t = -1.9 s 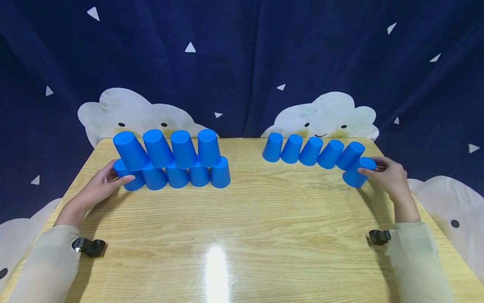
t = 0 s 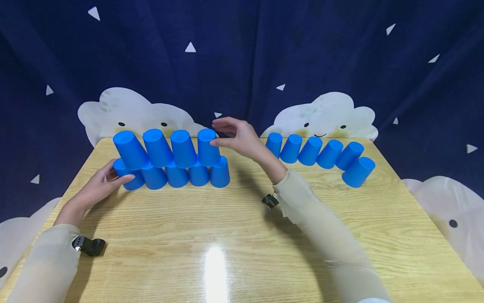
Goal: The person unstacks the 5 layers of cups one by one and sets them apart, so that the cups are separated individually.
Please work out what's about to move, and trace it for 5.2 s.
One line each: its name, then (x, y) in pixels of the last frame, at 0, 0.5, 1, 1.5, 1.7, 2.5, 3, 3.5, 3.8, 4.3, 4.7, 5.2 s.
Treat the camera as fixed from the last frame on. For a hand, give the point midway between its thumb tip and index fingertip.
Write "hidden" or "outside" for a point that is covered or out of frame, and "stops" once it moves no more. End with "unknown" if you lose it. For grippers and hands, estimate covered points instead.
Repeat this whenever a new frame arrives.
blue plastic cup: (208, 147) (208, 148) (221, 140) (256, 137) (273, 143) (321, 165) (332, 168) (336, 169) stops
right hand: (215, 133) (206, 136) (222, 128) (260, 127) (277, 132) (324, 153) (336, 158) (343, 159) (347, 155) (326, 145) (271, 139) (207, 132)

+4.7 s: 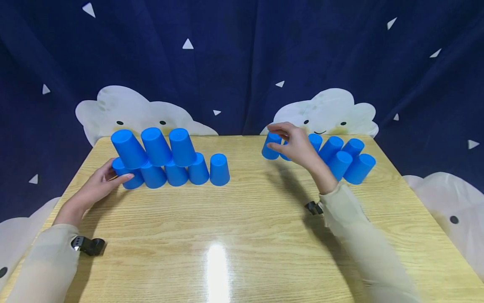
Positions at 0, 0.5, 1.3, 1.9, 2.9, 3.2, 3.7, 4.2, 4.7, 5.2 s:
blue plastic cup: (182, 147) (182, 147) (182, 148) (184, 143) (246, 136) (266, 143) (297, 156) (312, 162) stops
right hand: (270, 136) (206, 131) (181, 135) (183, 132) (251, 126) (270, 132) (302, 147) (314, 153) (319, 154) (317, 147)

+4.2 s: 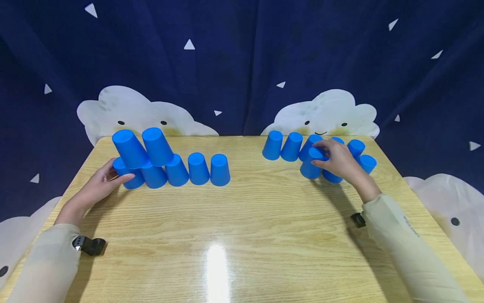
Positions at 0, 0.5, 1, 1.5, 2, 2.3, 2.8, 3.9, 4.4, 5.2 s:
blue plastic cup: (157, 146) (157, 146) (157, 146) (157, 146) (157, 146) (157, 146) (157, 146) (174, 138) (211, 134) (273, 151)
right hand: (315, 153) (320, 155) (318, 148) (276, 143) (216, 139) (185, 134) (154, 133) (170, 126) (212, 124) (276, 141)

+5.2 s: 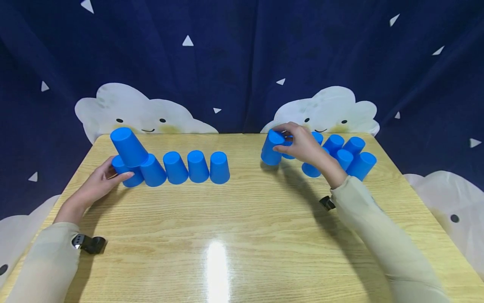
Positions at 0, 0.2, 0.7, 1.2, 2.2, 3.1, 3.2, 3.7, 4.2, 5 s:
blue plastic cup: (273, 149) (282, 155) (291, 160) stops
blue plastic cup: (129, 147) (129, 147) (129, 147) (129, 147) (129, 147) (129, 147) (129, 147) (129, 149) (153, 136) (246, 141)
right hand: (276, 138) (284, 144) (294, 151) (296, 152) (233, 133) (126, 132) (121, 134) (119, 135) (149, 123) (247, 131)

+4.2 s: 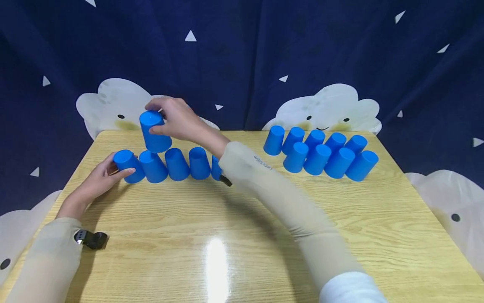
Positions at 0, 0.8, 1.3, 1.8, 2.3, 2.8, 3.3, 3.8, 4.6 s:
blue plastic cup: (155, 132) (249, 138) (269, 152) (275, 156) stops
blue plastic cup: (216, 169) (216, 169) (216, 169) (216, 169) (216, 169) (216, 169) (216, 169) (221, 165) (249, 162)
right hand: (151, 119) (250, 128) (271, 143) (275, 148) (276, 147) (271, 142) (234, 152) (219, 157) (249, 154)

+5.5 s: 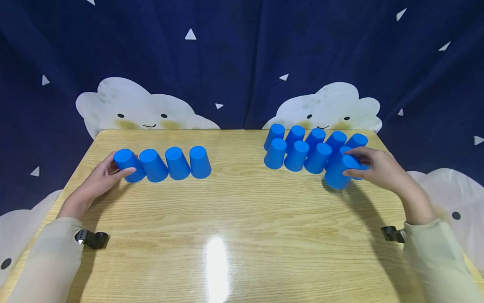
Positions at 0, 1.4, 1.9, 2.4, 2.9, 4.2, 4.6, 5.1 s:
blue plastic cup: (341, 172) (373, 186) stops
blue plastic cup: (200, 162) (200, 162) (200, 162) (200, 162) (199, 163) (297, 176) (333, 179) (347, 181)
right hand: (346, 163) (355, 161) (279, 153) (212, 149) (195, 152) (301, 166) (336, 169) (353, 171)

